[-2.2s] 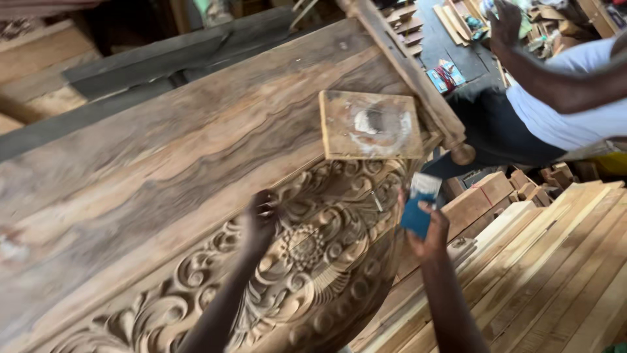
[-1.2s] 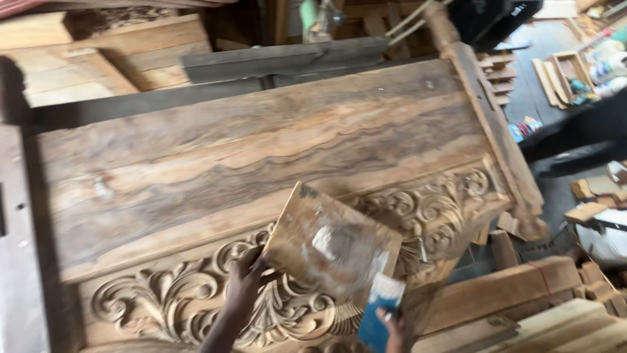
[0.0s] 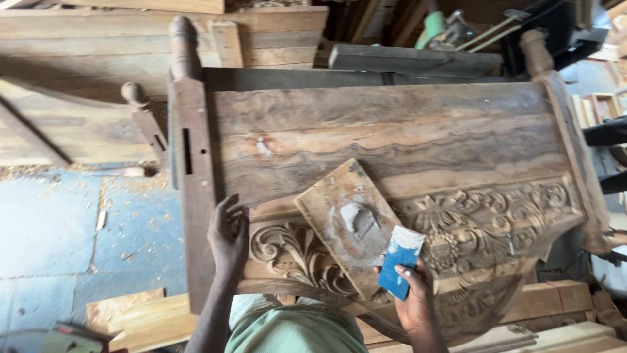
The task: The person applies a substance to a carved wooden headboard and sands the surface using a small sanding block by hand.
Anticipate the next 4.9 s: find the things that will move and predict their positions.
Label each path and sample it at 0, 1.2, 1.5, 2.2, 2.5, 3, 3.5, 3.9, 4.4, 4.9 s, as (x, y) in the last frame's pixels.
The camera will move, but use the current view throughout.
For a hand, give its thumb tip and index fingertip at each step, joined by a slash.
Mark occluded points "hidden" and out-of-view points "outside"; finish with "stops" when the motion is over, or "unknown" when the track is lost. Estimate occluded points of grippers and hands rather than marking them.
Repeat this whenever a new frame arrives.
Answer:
blue putty scraper: (401, 263) (368, 214) (340, 232) (303, 195) (296, 150) (287, 141) (307, 159) (302, 184) (299, 158) (304, 148)
left hand: (246, 212)/(236, 197) (242, 215)/(213, 192) (254, 254)/(247, 225) (235, 101)/(232, 88) (234, 103)/(225, 100) (232, 92)/(224, 92) (230, 88)/(223, 88) stops
right hand: (401, 268)/(399, 253) (375, 227)/(381, 217) (351, 246)/(353, 240) (299, 202)/(305, 198) (299, 154)/(302, 140) (277, 156)/(293, 130) (302, 175)/(303, 146) (299, 191)/(305, 169) (287, 163)/(305, 151) (304, 150)/(309, 141)

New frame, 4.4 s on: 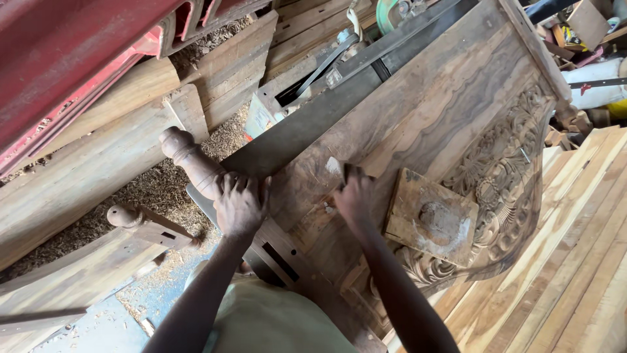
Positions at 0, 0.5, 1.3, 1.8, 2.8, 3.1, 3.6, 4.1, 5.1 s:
blue putty scraper: (348, 175) (349, 164) (326, 154) (331, 152) (350, 166) (334, 154) (307, 192) (332, 174) (321, 199)
right hand: (341, 186)/(348, 165) (351, 166)/(348, 154) (314, 189)/(318, 157) (335, 152)/(330, 135) (347, 170)/(341, 156) (337, 159)/(332, 141) (311, 211)/(312, 175) (335, 177)/(331, 160) (314, 206)/(302, 192)

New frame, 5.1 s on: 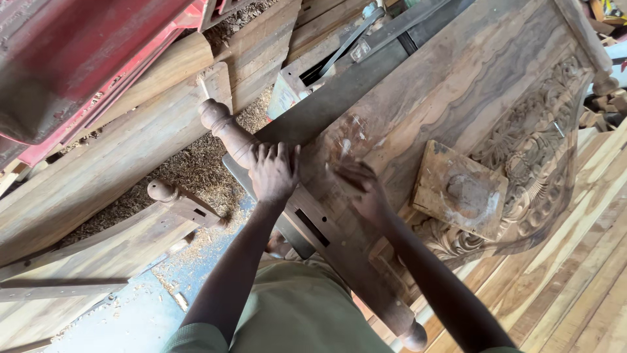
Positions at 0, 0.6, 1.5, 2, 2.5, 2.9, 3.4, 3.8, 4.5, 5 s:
blue putty scraper: (346, 180) (336, 192) (346, 195) (351, 193) (352, 197) (358, 213) (330, 205) (358, 217) (354, 209) (366, 232)
left hand: (297, 149)/(283, 154) (296, 145)/(282, 149) (270, 141)/(250, 133) (267, 137)/(246, 131) (267, 136)/(246, 129) (269, 135)/(248, 130) (268, 132)/(248, 127) (267, 133)/(248, 130) (265, 133)/(247, 129) (273, 131)/(251, 129)
right hand: (338, 188)/(327, 173) (345, 217)/(333, 184) (348, 195)/(334, 190) (350, 194)/(337, 190) (352, 197)/(332, 193) (360, 220)/(338, 207) (335, 205)/(320, 191) (355, 206)/(332, 203) (351, 203)/(331, 199) (369, 234)/(359, 226)

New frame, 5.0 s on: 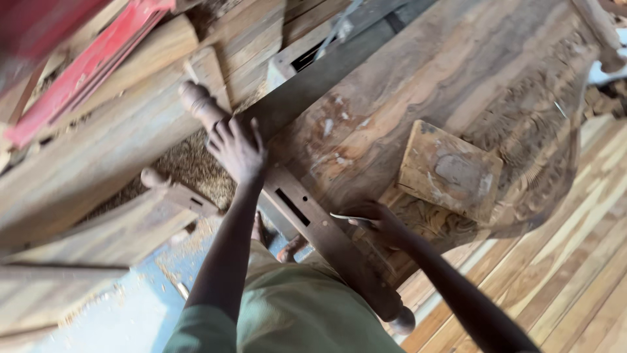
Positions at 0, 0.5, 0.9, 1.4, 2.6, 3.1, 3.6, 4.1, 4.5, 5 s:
blue putty scraper: (354, 219) (475, 255) (563, 213) (567, 204) (528, 152) (521, 147) (545, 143) (625, 110) outside outside
square wooden board with putty: (451, 172) (451, 172) (451, 172) (456, 154) (482, 152) stops
left hand: (252, 121)/(233, 120) (267, 131)/(243, 127) (427, 210)/(418, 178) (454, 200)/(437, 170) (482, 187)/(461, 165) (483, 184)/(463, 164) (472, 186)/(452, 183) (485, 188)/(476, 169) (456, 195)/(447, 185) (614, 100)/(612, 88)
right hand: (356, 221)/(346, 214) (472, 258)/(466, 249) (557, 215)/(557, 216) (571, 206)/(568, 201) (543, 155)/(521, 164) (540, 158)/(516, 162) (571, 142)/(540, 154) outside/(620, 102) outside outside

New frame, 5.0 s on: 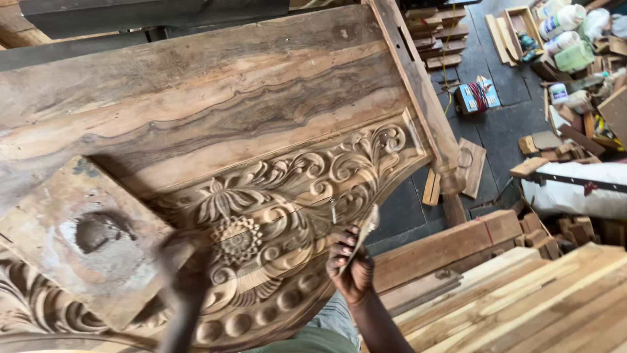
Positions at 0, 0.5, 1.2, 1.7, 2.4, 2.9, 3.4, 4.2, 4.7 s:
blue putty scraper: (360, 239) (471, 186) (438, 98) (450, 113) (359, 72) (244, 71) (252, 83) (252, 88) (235, 83)
left hand: (212, 250)/(194, 233) (350, 196)/(347, 186) (267, 127)/(234, 113) outside (211, 146)/(176, 150) (214, 156)/(183, 162) (211, 156)/(182, 162) (215, 156)/(186, 162) (216, 153)/(187, 159)
right hand: (363, 247)/(358, 232) (477, 185)/(471, 178) (442, 106)/(439, 96) (444, 111)/(441, 104) (369, 78)/(351, 59) (258, 69)/(235, 76) (277, 79)/(260, 90) (265, 87)/(260, 98) (247, 71)/(238, 86)

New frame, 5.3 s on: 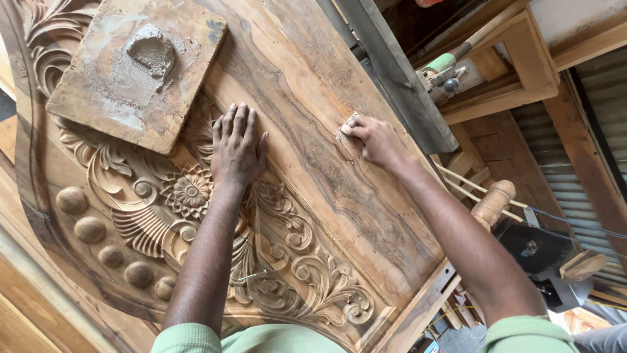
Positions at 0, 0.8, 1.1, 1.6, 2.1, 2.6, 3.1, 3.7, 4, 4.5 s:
blue putty scraper: (353, 129) (361, 132) (367, 160) (358, 163) (360, 171) (348, 166) (356, 159) (399, 144) (403, 143) (402, 136)
right hand: (358, 138)/(344, 132) (370, 142)/(365, 140) (385, 166)/(367, 162) (365, 169)/(359, 168) (378, 195)/(357, 177) (360, 179)/(348, 169) (371, 169)/(349, 159) (405, 163)/(393, 138) (412, 165)/(398, 139) (425, 146)/(398, 135)

